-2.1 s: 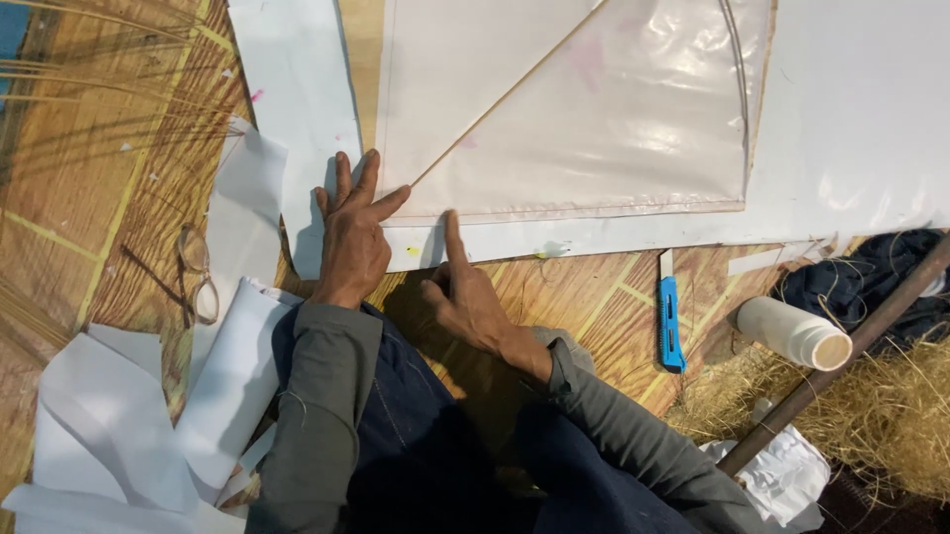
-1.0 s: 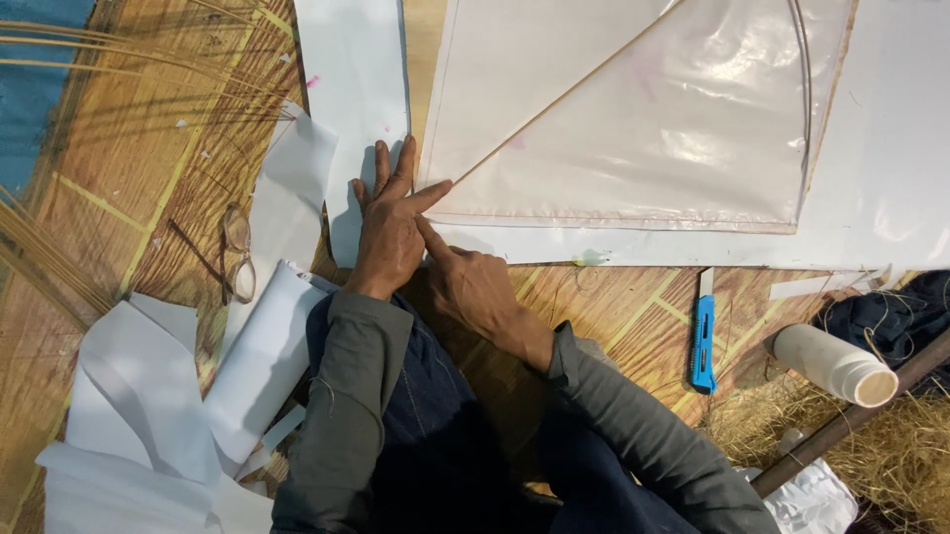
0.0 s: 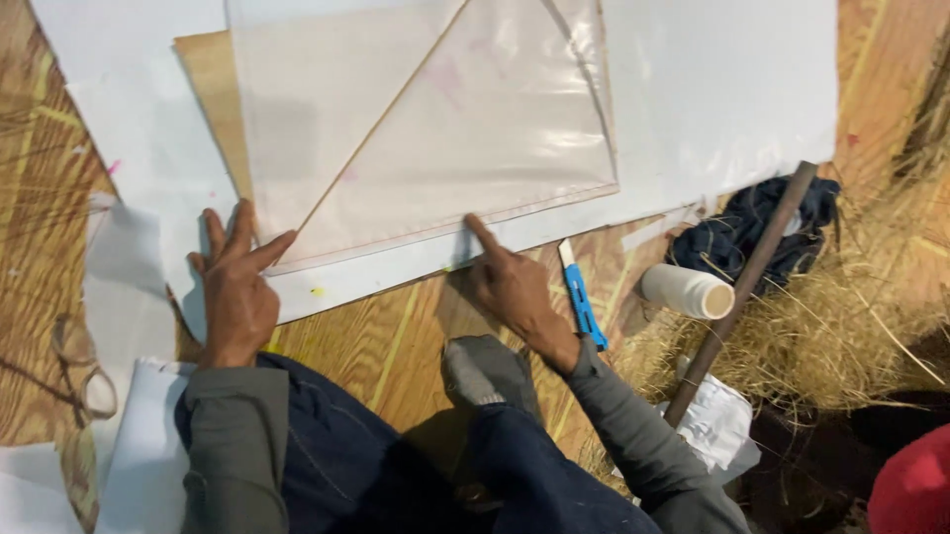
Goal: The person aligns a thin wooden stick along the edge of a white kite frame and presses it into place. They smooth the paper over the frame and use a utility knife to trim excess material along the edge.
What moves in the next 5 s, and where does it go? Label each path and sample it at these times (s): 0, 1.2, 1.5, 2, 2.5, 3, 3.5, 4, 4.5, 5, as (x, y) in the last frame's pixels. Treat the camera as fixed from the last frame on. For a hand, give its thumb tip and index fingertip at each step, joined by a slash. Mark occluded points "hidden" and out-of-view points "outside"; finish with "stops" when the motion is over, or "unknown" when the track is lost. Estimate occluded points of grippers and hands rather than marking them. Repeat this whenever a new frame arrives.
left hand: (253, 283)/(297, 238) (522, 228)/(532, 194) (520, 217)/(525, 195) (521, 212)/(523, 205) (524, 212)/(524, 205) (519, 207)/(520, 201) (522, 208)/(521, 195) (548, 200)/(543, 192) (550, 194)/(540, 194) (542, 190)/(531, 192)
right hand: (479, 271)/(471, 217) (601, 247)/(632, 208) (603, 250)/(632, 213) (608, 235)/(642, 197) (557, 202)/(609, 153) (600, 190)/(654, 152) (607, 185)/(642, 146) (619, 180)/(639, 149) (621, 173)/(641, 146) (621, 169)/(641, 141)

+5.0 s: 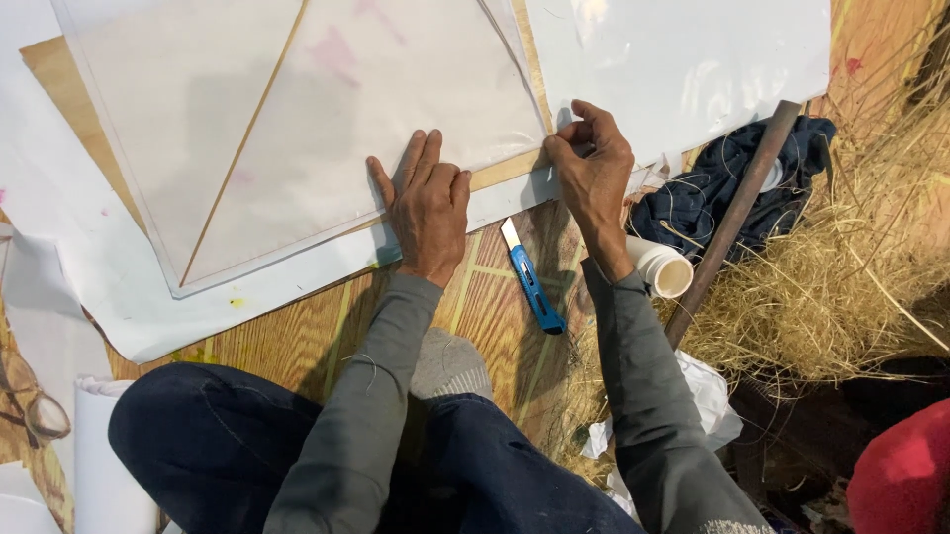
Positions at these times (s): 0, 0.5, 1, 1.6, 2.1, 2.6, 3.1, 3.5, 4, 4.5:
left hand: (467, 172)/(458, 174) (457, 171)/(452, 171) (456, 171)/(451, 172) (455, 170)/(451, 171) (455, 171)/(451, 172) (432, 198)/(411, 170) (389, 199)/(391, 181) (389, 201)/(394, 183) (354, 226)/(331, 192) (309, 227)/(310, 209)
right hand: (554, 140)/(573, 104) (550, 147)/(586, 107) (560, 144)/(579, 112) (536, 142)/(591, 106) (555, 133)/(587, 105) (497, 194)/(496, 163) (416, 251)/(400, 208) (470, 213)/(475, 156) (423, 243)/(435, 187) (351, 279)/(334, 234)

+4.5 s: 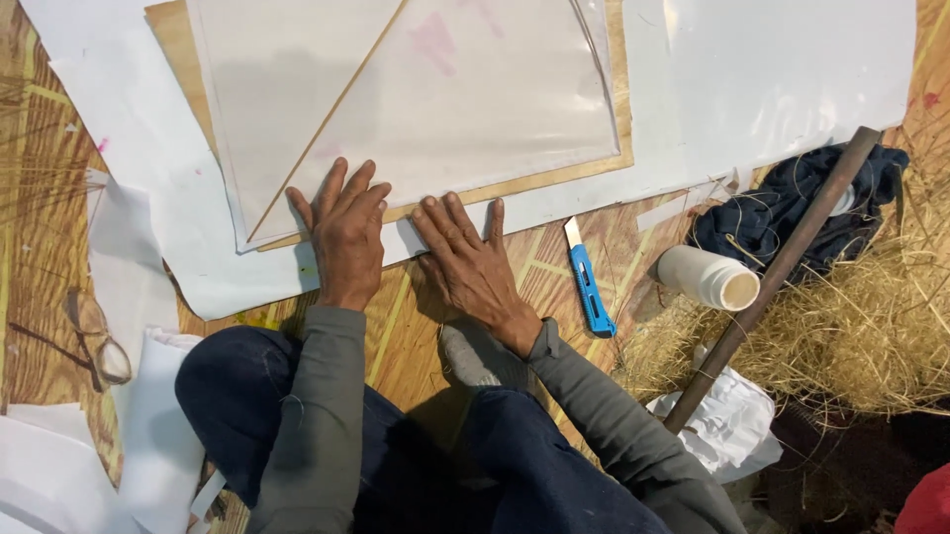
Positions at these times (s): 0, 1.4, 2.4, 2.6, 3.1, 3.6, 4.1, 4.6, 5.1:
white kite with thin wooden spars: (389, 68) (438, 61) (468, 51) (470, 51) (469, 51) (470, 53) stops
left hand: (384, 203)/(386, 187) (327, 197)/(328, 179) (404, 212)/(385, 174) (395, 207)/(386, 174) (389, 205)/(386, 174) (383, 204)/(388, 176) (372, 231)/(341, 193) (361, 217)/(333, 188) (347, 213)/(308, 186)
right hand: (419, 258)/(411, 212) (543, 209)/(563, 159) (460, 239)/(449, 195) (460, 236)/(447, 193) (457, 233)/(449, 188) (490, 199)/(493, 147) (469, 216)/(472, 161) (408, 253)/(388, 214) (406, 246)/(384, 210)

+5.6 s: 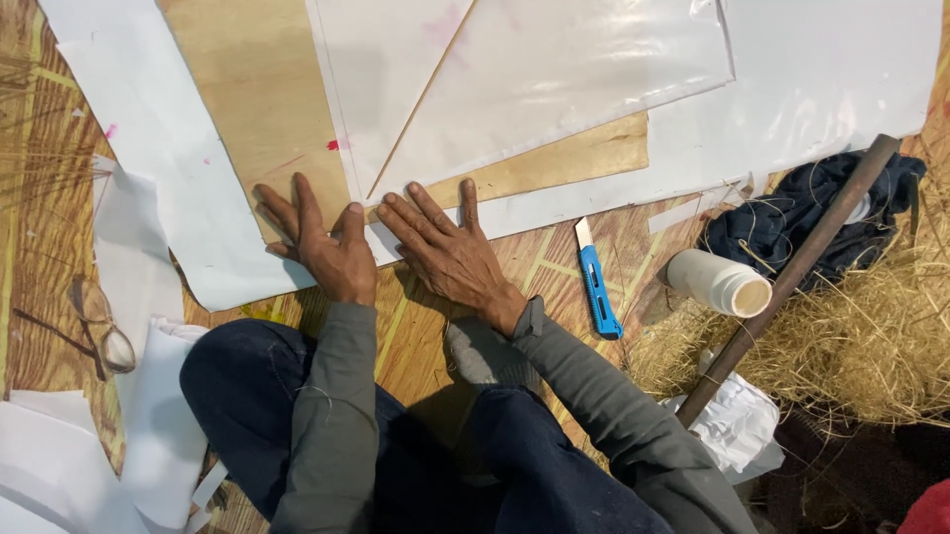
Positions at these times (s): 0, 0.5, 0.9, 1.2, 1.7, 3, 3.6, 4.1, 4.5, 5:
white kite with thin wooden spars: (481, 53) (480, 50) (487, 47) (488, 44) (492, 44) (449, 56) (434, 59) (432, 57) (428, 63) (423, 58)
left hand: (355, 202)/(296, 176) (340, 202)/(280, 177) (370, 194)/(283, 173) (372, 196)/(284, 173) (372, 193)/(281, 172) (324, 211)/(235, 197) (287, 217)/(225, 217) stops
right hand: (398, 243)/(376, 208) (398, 243)/(376, 206) (406, 246)/(392, 198) (491, 204)/(496, 136) (387, 179)/(412, 112) (590, 110)/(649, 71) (373, 128)/(415, 59) (286, 170)/(282, 98) (506, 74)/outside (674, 55)/(719, 19)

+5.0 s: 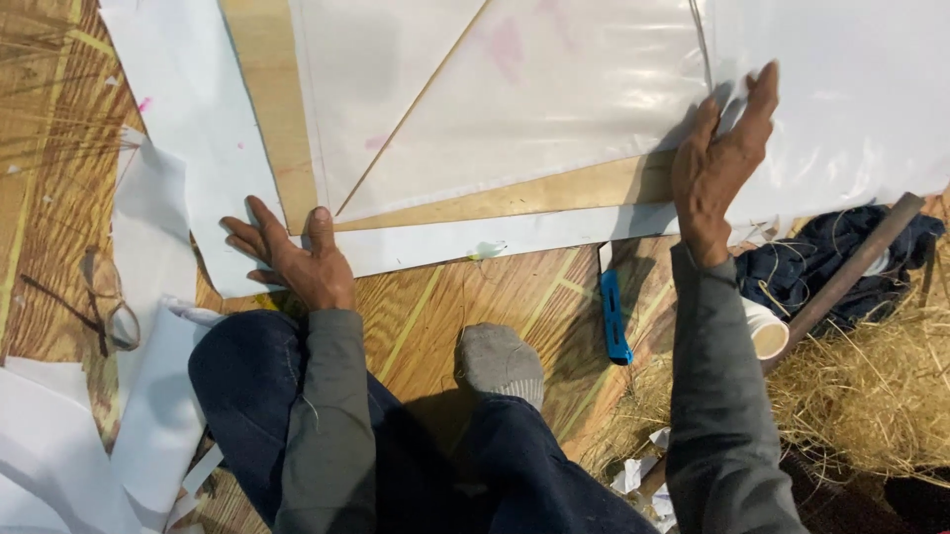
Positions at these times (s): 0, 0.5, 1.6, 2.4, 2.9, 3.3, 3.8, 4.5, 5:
white kite with thin wooden spars: (472, 68) (433, 74) (427, 76) (427, 46) (439, 24) (453, 15) (460, 13) (462, 12) (470, 12)
left hand: (318, 208)/(246, 202) (276, 230)/(227, 217) (501, 245)/(467, 186) (606, 219)/(606, 143) (601, 220)/(609, 149) (611, 224)/(615, 157) (613, 226)/(618, 159) (636, 211)/(662, 158) (454, 257)/(420, 190)
right hand: (723, 95)/(773, 65) (679, 137)/(703, 110) (653, 145)/(752, 119) (693, 58)/(723, 11) (709, 123)/(770, 91) (666, 148)/(743, 120) (674, 153)/(724, 125) (680, 156)/(720, 128) (682, 159)/(722, 132)

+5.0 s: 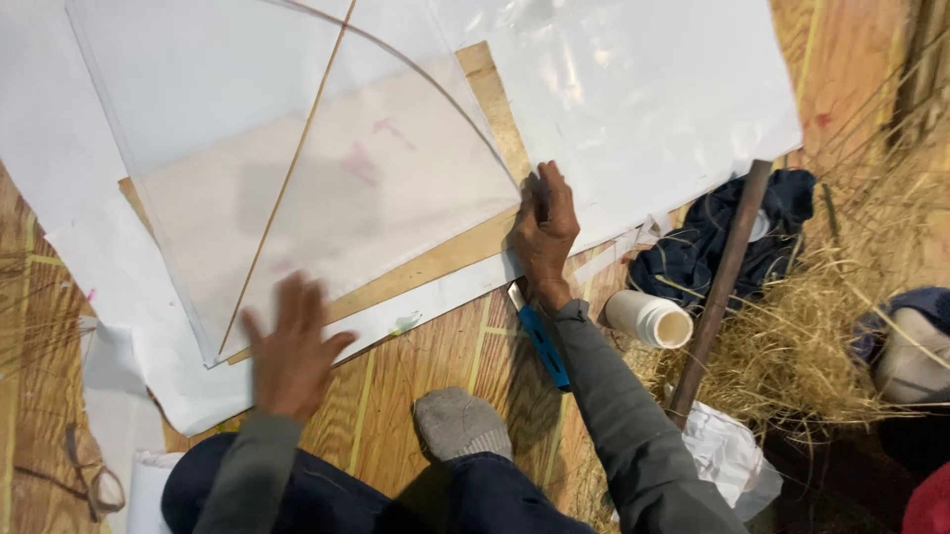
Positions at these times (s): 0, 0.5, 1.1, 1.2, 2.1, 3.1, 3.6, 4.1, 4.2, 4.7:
white kite with thin wooden spars: (303, 145) (291, 159) (292, 153) (292, 150) (396, 154) (437, 130) (430, 128) (379, 103) (336, 103) (263, 171)
left hand: (362, 334)/(320, 286) (199, 355)/(161, 346) (206, 350)/(188, 338) (207, 349)/(190, 340) (447, 377)/(449, 364) (315, 245)/(322, 241) (312, 229)/(300, 244) (266, 267)/(272, 257) (240, 288)/(248, 284) (276, 330)/(293, 335)
right hand: (527, 194)/(542, 165) (557, 196)/(585, 152) (512, 417)/(509, 380) (513, 423)/(512, 382) (474, 381)/(479, 338) (519, 351)/(521, 333) (518, 340)/(525, 330) (510, 343)/(514, 327) (503, 341)/(506, 321) (499, 255)/(504, 232)

